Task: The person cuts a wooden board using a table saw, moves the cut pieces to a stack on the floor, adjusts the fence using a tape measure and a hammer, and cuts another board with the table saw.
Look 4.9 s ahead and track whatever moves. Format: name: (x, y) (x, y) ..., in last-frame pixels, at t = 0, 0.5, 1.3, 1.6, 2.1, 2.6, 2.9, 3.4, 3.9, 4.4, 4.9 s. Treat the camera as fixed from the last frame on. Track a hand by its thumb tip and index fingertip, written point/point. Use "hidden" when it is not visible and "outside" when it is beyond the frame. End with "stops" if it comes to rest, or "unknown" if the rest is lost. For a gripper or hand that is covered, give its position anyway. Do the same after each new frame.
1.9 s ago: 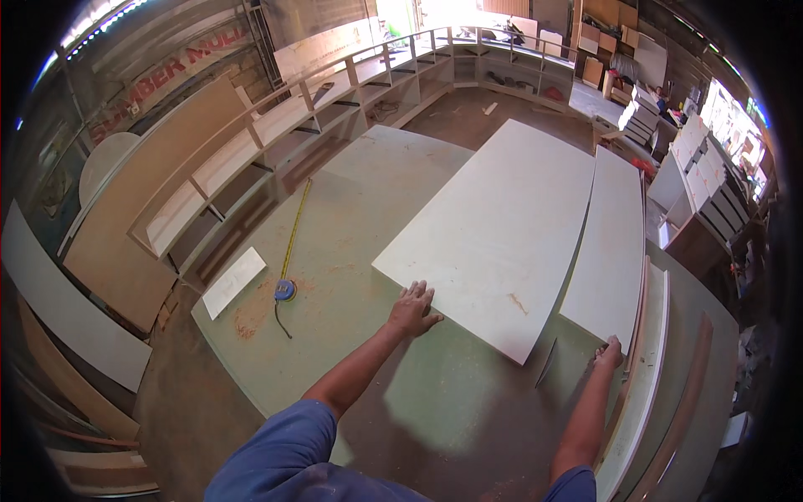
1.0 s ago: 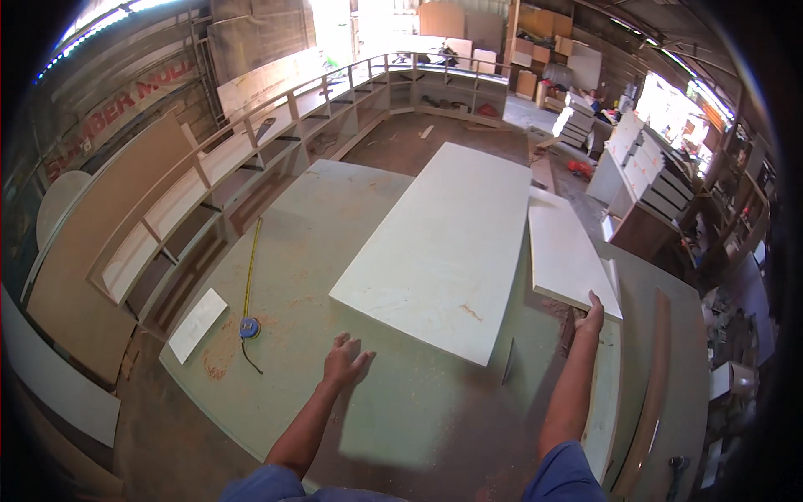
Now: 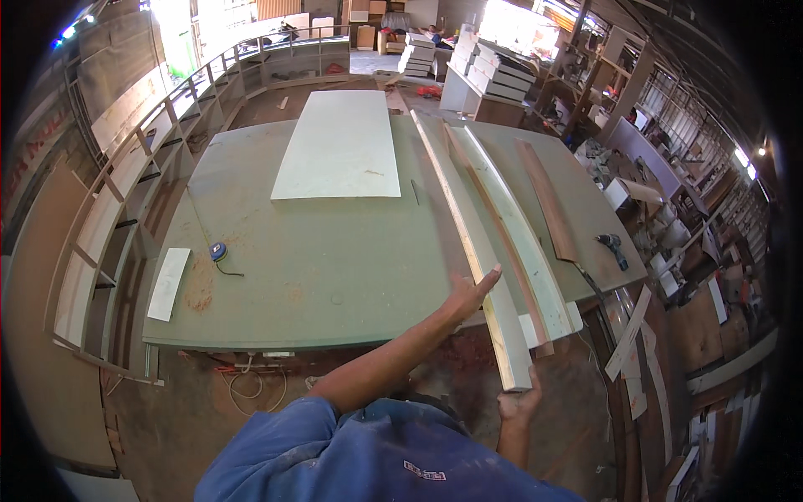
narrow white board: (474, 238) (494, 317) (390, 395) (306, 402) (265, 372) (262, 339) (262, 294) (272, 289) (272, 289) (272, 289) (265, 300)
left hand: (497, 270)/(483, 282) (494, 297)/(489, 310) (387, 501)/(384, 486) (307, 486)/(311, 478) (248, 440)/(252, 428) (246, 374)/(250, 368) (251, 337)/(256, 351) (258, 348)/(281, 345) (260, 345)/(280, 342) (351, 370)/(352, 383) (300, 231)/(302, 243)
right hand: (538, 367)/(527, 357) (531, 478)/(521, 464) (531, 492)/(524, 484) (484, 421)/(477, 414) (401, 375)/(394, 371) (391, 349)/(395, 352) (436, 365)/(434, 376) (416, 447)/(416, 453) (401, 484)/(406, 487) (448, 455)/(451, 460) (394, 258)/(396, 260)

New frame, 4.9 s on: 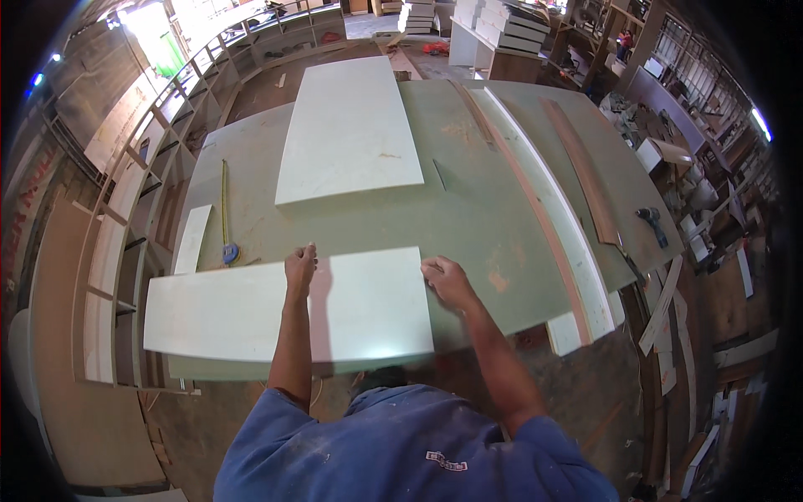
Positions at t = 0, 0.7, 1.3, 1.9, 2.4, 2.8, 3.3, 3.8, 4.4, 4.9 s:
narrow white board: (289, 309) (217, 374) stops
wide white board: (348, 127) (350, 127) (343, 153) (200, 272) (198, 425) outside outside hidden hidden hidden
left hand: (311, 244)/(315, 256) (298, 190)/(283, 194) (263, 211)/(254, 232) (77, 345)/(60, 375) unknown
right hand: (423, 269)/(425, 268) (405, 187)/(429, 182) (408, 218)/(429, 217) (323, 366)/(310, 378) (249, 401)/(242, 405) (212, 479)/(207, 467) (171, 501)/(168, 497) outside unknown

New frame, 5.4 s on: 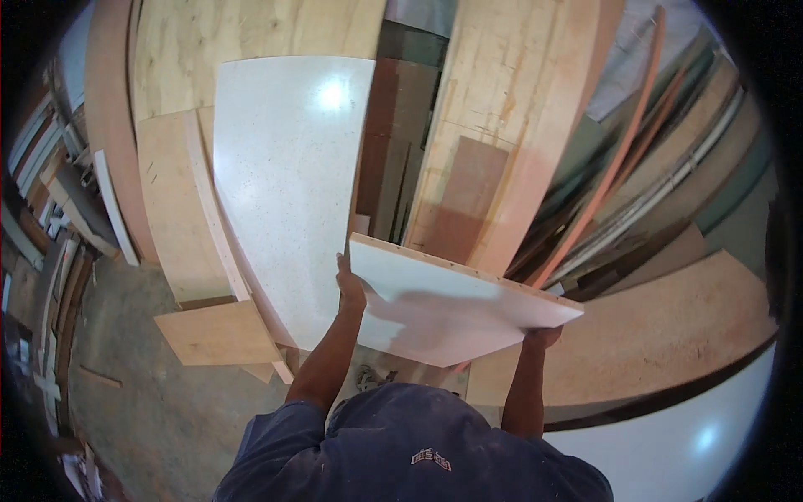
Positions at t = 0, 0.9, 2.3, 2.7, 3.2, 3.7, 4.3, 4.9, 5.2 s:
left hand: (339, 254)/(353, 248) (342, 362)/(337, 373) unknown
right hand: (563, 317)/(558, 304) (428, 263)/(436, 257) (313, 402)/(312, 397) (226, 449)/(224, 446) (186, 497)/(188, 491) (168, 464)/(169, 462) (129, 460)/(130, 458) unknown

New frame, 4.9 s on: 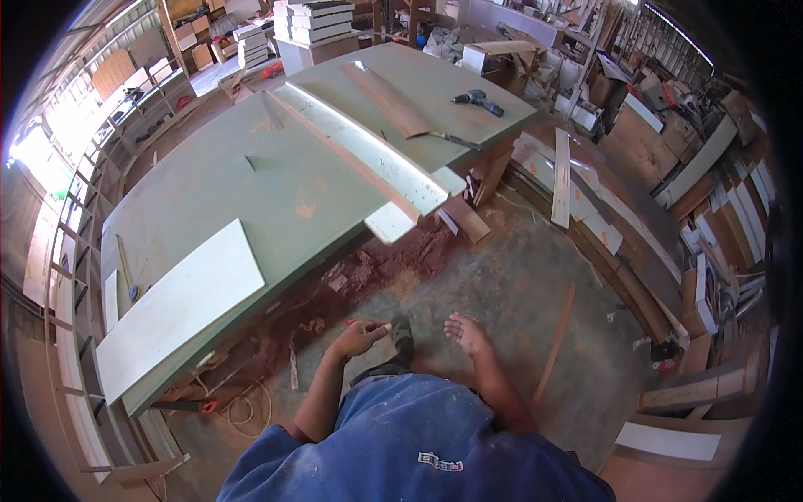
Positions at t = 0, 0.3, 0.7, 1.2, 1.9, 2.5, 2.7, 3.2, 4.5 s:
T-shaped wooden saw fence: (358, 151) (358, 151) (359, 139) (365, 121) (347, 124) (336, 122) (333, 111) (321, 111) (319, 139)
hammer: (454, 139) (454, 139) (454, 139) (454, 139) (454, 139) (441, 141) (441, 145) (418, 115) (351, 118)
left hand: (391, 330)/(385, 330) (374, 247)/(374, 261) (366, 236)/(375, 248) (357, 223)/(360, 239) (407, 212)/(380, 217) (401, 220)/(387, 233) (396, 213)/(379, 228) (348, 178)/(335, 200) (348, 232)/(342, 245)
right hand: (456, 314)/(452, 317) (474, 239)/(468, 249) (458, 191)/(454, 203) (452, 158)/(447, 162) (407, 181)/(402, 183) (448, 153)/(444, 143) (440, 153)/(437, 152) (433, 126)/(429, 131) (366, 134)/(351, 133)

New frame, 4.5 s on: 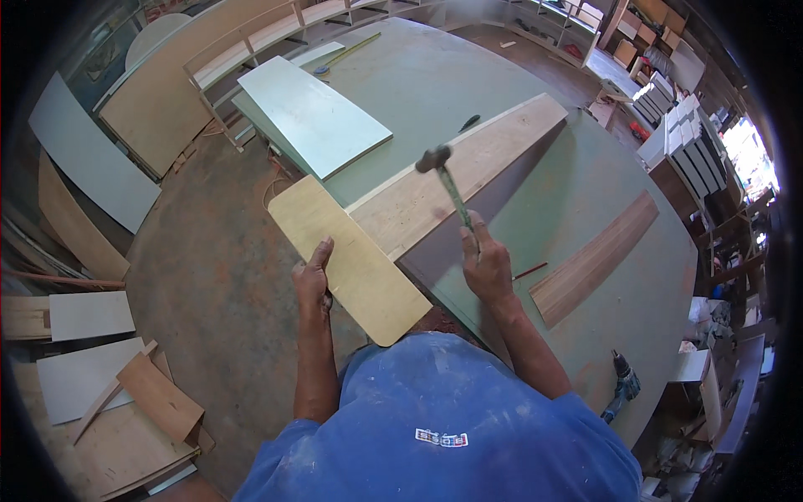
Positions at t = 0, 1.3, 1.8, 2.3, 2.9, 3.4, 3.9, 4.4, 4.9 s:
T-shaped wooden saw fence: (445, 176) (414, 201) (440, 193) (456, 183) (489, 167) (490, 164) (502, 164) (551, 192) (545, 258)
hammer: (457, 201) (516, 142) (532, 221) (600, 300) (613, 333) (613, 333) (626, 343) (617, 353) (617, 353)
brown wood-grain strip: (600, 260) (600, 260) (600, 260) (600, 260) (613, 259) (631, 268) (633, 273) stops
red pencil: (529, 271) (529, 271) (529, 271) (529, 271) (531, 282) (567, 297) (595, 338) (603, 315) (603, 315)
left hand: (328, 240)/(329, 240) (226, 316)/(238, 311) (233, 316)/(243, 312) (229, 285)/(239, 279) (264, 252)/(272, 247) (275, 253)/(281, 249) (296, 267)/(283, 259) (491, 292)/(490, 264) (450, 362)/(461, 336)
right hand: (464, 233)/(469, 215) (508, 165)/(513, 164) (531, 214)/(527, 216) (593, 292)/(591, 299) (534, 264)/(553, 250) (576, 285)/(592, 277) (612, 318)/(626, 313) (529, 317)/(558, 293) (502, 378)/(506, 367)

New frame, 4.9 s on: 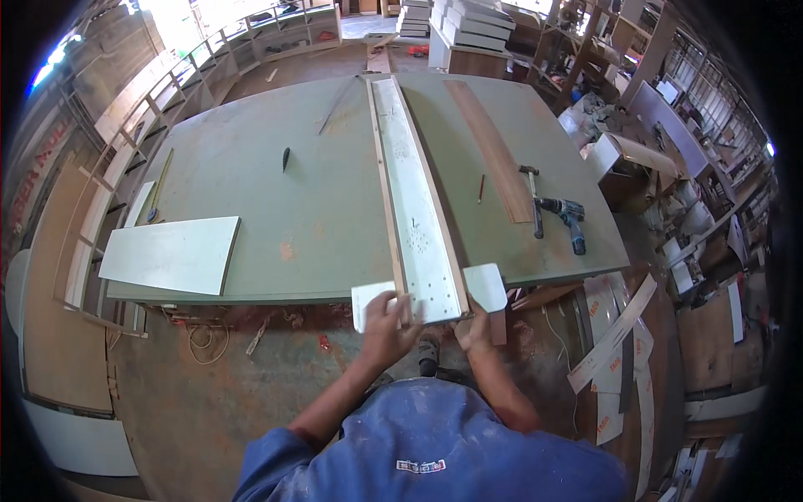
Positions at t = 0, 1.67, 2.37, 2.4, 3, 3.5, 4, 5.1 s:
T-shaped wooden saw fence: (410, 195) (456, 200) (453, 190) stops
left hand: (417, 321)/(404, 297) (424, 327)/(413, 334) (369, 324)/(373, 337) (356, 327)/(362, 338) (247, 343)/(254, 352) (183, 308)/(189, 315) (147, 246)/(147, 252) (149, 193)/(159, 191)
right hand: (468, 296)/(462, 287) (512, 317)/(499, 316) (524, 308)/(521, 330) (524, 306)/(525, 330) (345, 289)/(355, 297) (249, 244)/(258, 248) (245, 256)/(250, 261) (245, 254)/(247, 262)

